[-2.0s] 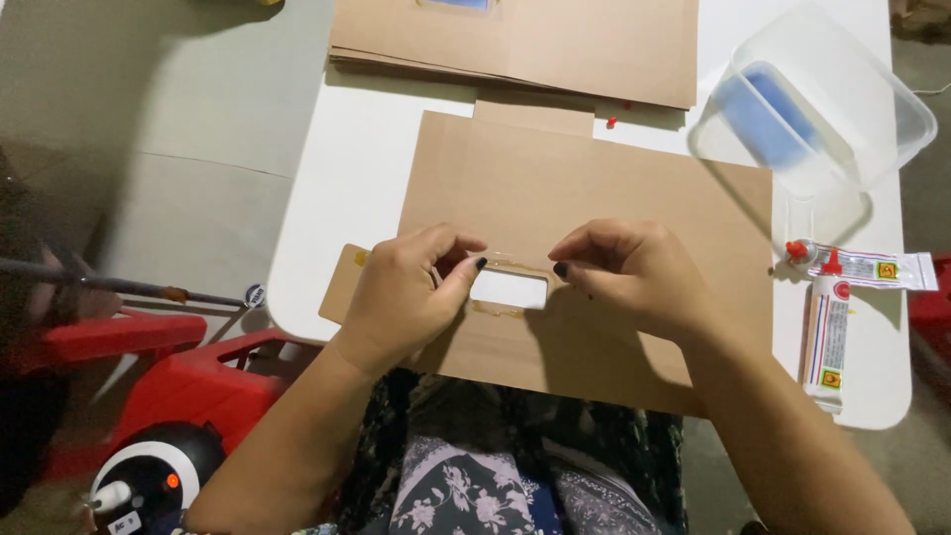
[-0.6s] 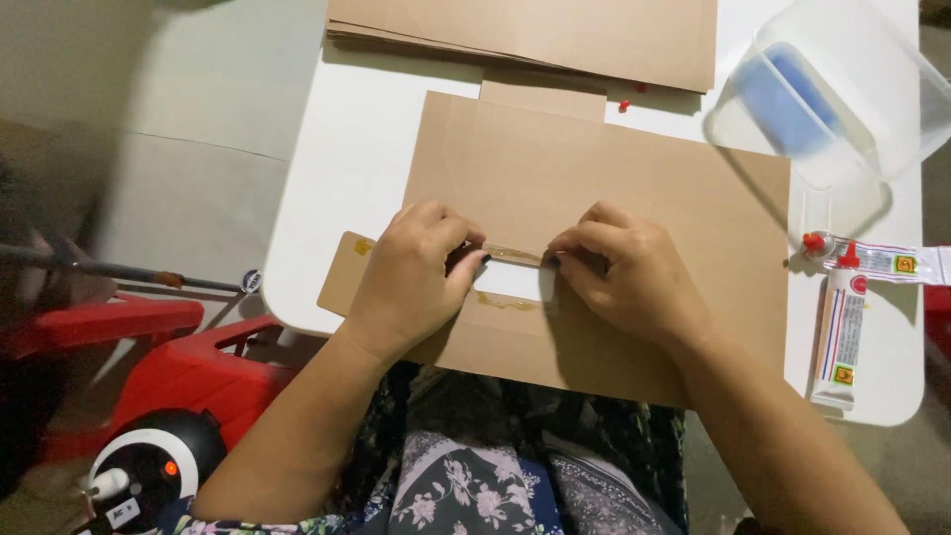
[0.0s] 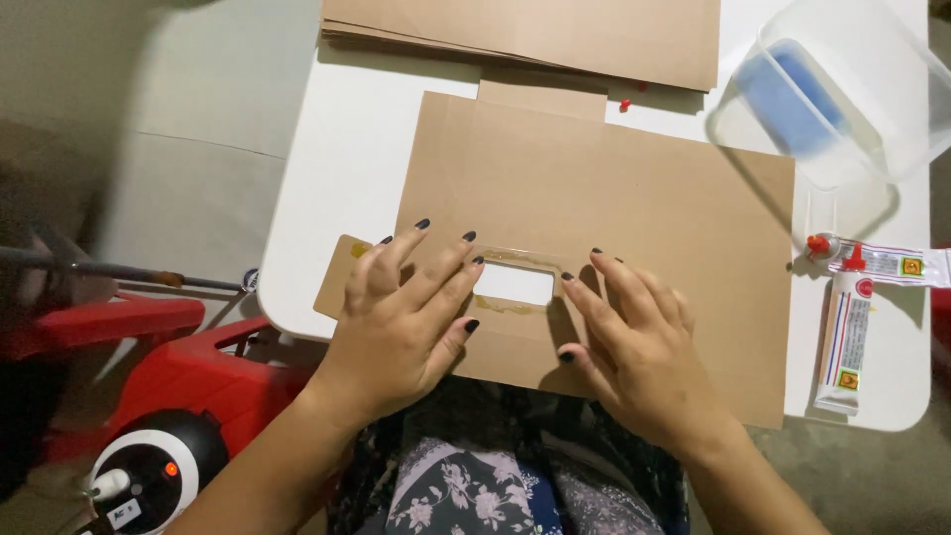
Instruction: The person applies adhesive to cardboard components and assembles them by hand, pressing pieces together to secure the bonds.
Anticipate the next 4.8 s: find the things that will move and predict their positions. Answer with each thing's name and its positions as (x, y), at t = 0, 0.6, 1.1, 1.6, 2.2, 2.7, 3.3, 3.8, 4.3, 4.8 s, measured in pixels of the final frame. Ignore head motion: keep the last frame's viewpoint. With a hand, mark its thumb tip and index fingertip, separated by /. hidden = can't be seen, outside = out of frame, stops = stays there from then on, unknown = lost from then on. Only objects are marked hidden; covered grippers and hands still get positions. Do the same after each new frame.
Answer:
left hand: (469, 324)/(478, 268) (472, 328)/(474, 277) (475, 335)/(472, 285) (478, 335)/(474, 285) (479, 337)/(475, 287) (535, 385)/(538, 337) (629, 415)/(640, 348) (647, 405)/(656, 336) (662, 403)/(672, 338) (568, 371)/(553, 264)
right hand: (568, 349)/(570, 285) (556, 361)/(564, 290) (599, 422)/(611, 315) (569, 388)/(590, 262) (568, 383)/(604, 257) (709, 377)/(688, 331) (650, 370)/(663, 314) (653, 368)/(668, 310) (668, 378)/(677, 318) (668, 377)/(679, 318)

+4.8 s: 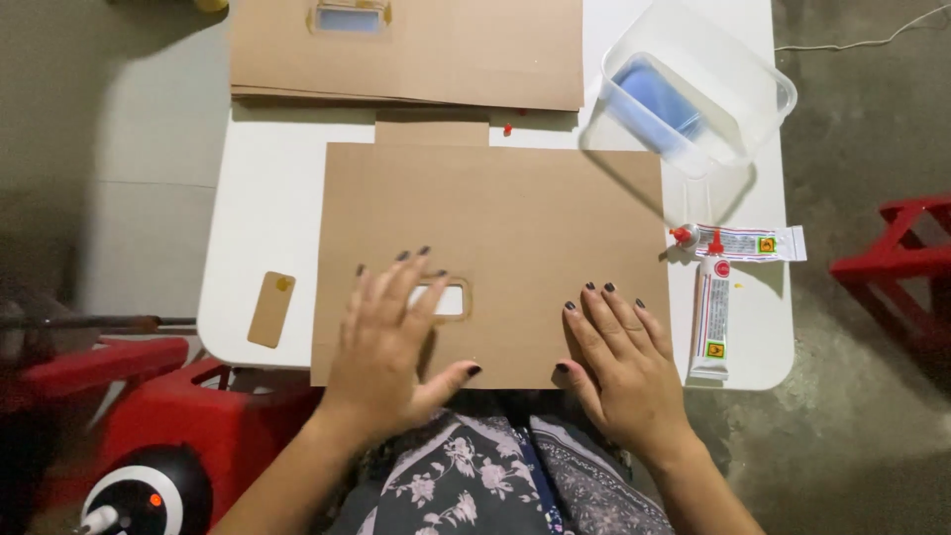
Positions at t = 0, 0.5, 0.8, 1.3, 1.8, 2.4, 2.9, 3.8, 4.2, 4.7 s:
left hand: (472, 367)/(445, 276) (406, 344)/(367, 257) (380, 316)/(380, 269) (391, 322)/(392, 278) (390, 350)/(391, 312) (406, 353)/(398, 330) (400, 283)/(386, 272) (393, 267)/(383, 265) (385, 268)/(381, 265) (384, 269)/(381, 265)
right hand: (565, 362)/(570, 309) (557, 354)/(565, 302) (473, 340)/(475, 281) (456, 341)/(466, 275) (450, 391)/(453, 323) (459, 386)/(466, 328) (447, 351)/(444, 288) (439, 340)/(437, 277) (413, 345)/(414, 276) (435, 344)/(430, 274)

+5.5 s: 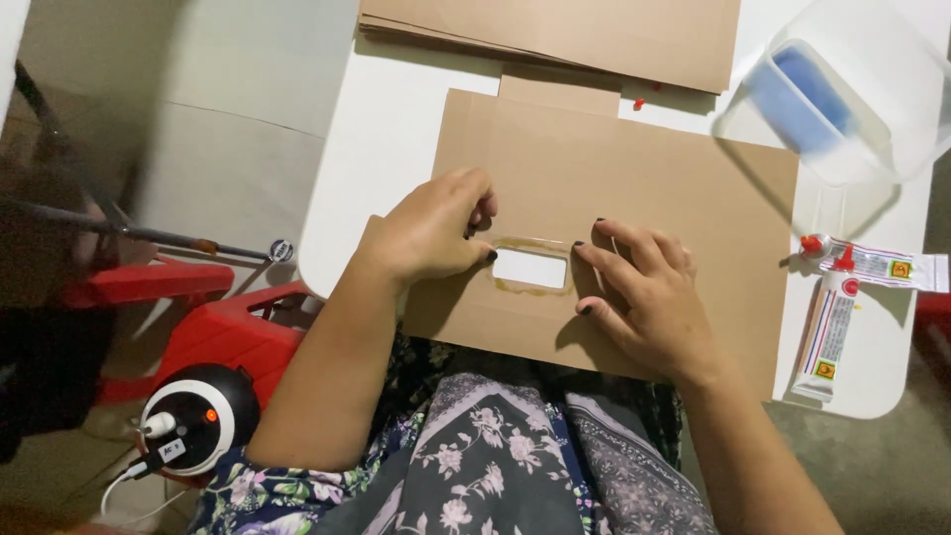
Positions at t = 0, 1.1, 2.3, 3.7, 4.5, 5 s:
left hand: (482, 252)/(485, 220) (485, 277)/(485, 219) (488, 277)/(483, 226) (491, 217)/(478, 181) (597, 338)/(611, 331) (546, 346)/(582, 363)
right hand: (578, 304)/(581, 247) (542, 361)/(544, 298) (564, 317)/(572, 260) (623, 310)/(631, 297) (718, 359)/(564, 331) (757, 369)/(592, 349)

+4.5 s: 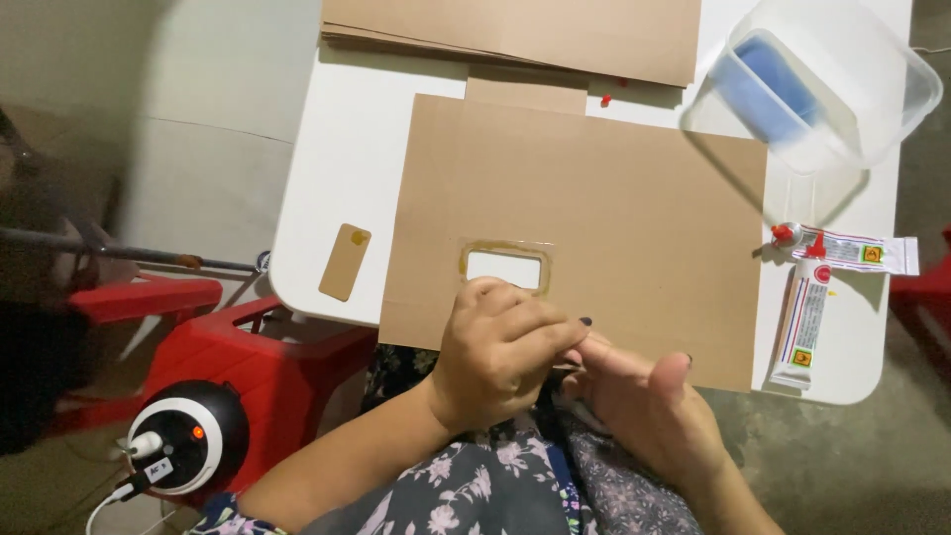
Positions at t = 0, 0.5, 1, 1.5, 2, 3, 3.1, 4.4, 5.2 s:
left hand: (567, 340)/(581, 332) (510, 352)/(549, 367) (512, 338)/(521, 335) (496, 339)/(495, 340) (485, 366)/(493, 321) (476, 351)/(498, 300) (482, 353)/(498, 298) (409, 262)/(382, 207) (403, 249)/(392, 206)
right hand: (684, 357)/(536, 333) (725, 365)/(562, 351) (748, 382)/(582, 319) (696, 425)/(550, 315) (542, 359)/(535, 309) (513, 383)/(532, 280) (515, 380)/(533, 280) (618, 381)/(649, 310) (612, 377)/(637, 310)

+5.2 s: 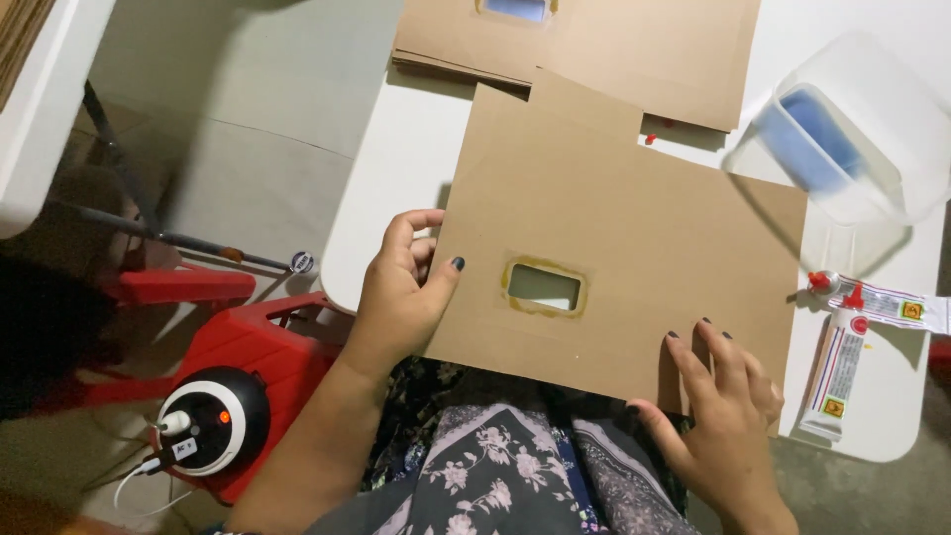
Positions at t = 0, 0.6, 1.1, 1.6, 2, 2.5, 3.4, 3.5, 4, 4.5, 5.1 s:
clear plastic window film: (544, 287) (508, 282) (524, 123) (518, 16) (524, 17) (524, 17) (524, 17) (524, 17) (524, 17) (524, 17) hidden
brown cardboard sheet with window: (621, 262) (623, 233) (633, 89) outside (572, 57) stops
small cardboard glue spreader: (394, 267) (394, 267) (394, 267) (394, 267) (394, 267) (394, 267) (398, 269) (396, 270) (404, 257) (579, 336) (617, 351)
glue tube with pointed red nozzle: (835, 369) (835, 369) (835, 369) (835, 369) (835, 369) (835, 369) (843, 348) (848, 353) (832, 353) stops
left hand: (454, 262)/(448, 221) (402, 265)/(393, 233) (392, 128)/(388, 86) (419, 15)/outside (502, 90)/outside (431, 181)/(398, 140) (401, 287)/(373, 252) (403, 289)/(375, 257) (405, 266)/(406, 256) (570, 339)/(568, 334) (561, 348)/(569, 322)
right hand: (640, 409)/(670, 344) (772, 368)/(820, 323) (944, 319)/(923, 268) (807, 358)/(799, 319) (739, 355)/(740, 322) (766, 372)/(767, 352) (816, 368)/(845, 352) (828, 367)/(859, 349) (826, 349)/(898, 327) (580, 354)/(587, 353) (624, 362)/(619, 343)

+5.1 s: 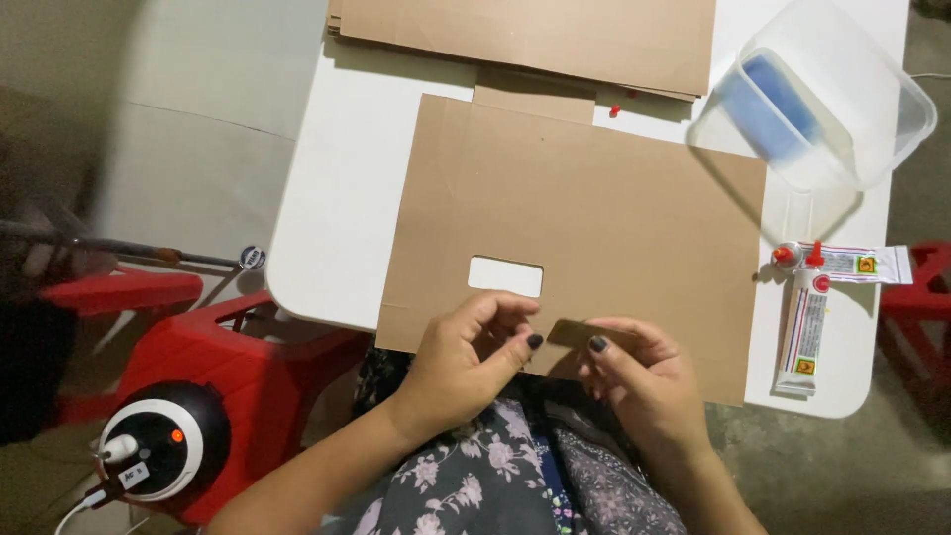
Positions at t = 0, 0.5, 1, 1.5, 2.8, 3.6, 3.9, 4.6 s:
small cardboard glue spreader: (588, 337) (566, 290) (561, 298) (621, 282) (544, 268) (356, 259) (364, 257) (350, 239)
glue tube with pointed red nozzle: (802, 325) (802, 325) (802, 325) (802, 325) (802, 325) (804, 318) (835, 322) (716, 347)
left hand: (533, 341)/(538, 313) (458, 282)/(454, 258) (457, 284)/(455, 262) (451, 283)/(451, 262) (455, 289)/(448, 264) (327, 244)/(327, 255) (325, 217)/(324, 207) (359, 256)/(315, 225)
right hand: (597, 348)/(590, 328) (565, 301)/(556, 283) (564, 299)/(554, 292) (622, 287)/(618, 282) (551, 279)/(544, 250) (793, 324)/(829, 298) (816, 320)/(852, 302) (744, 349)/(714, 291)

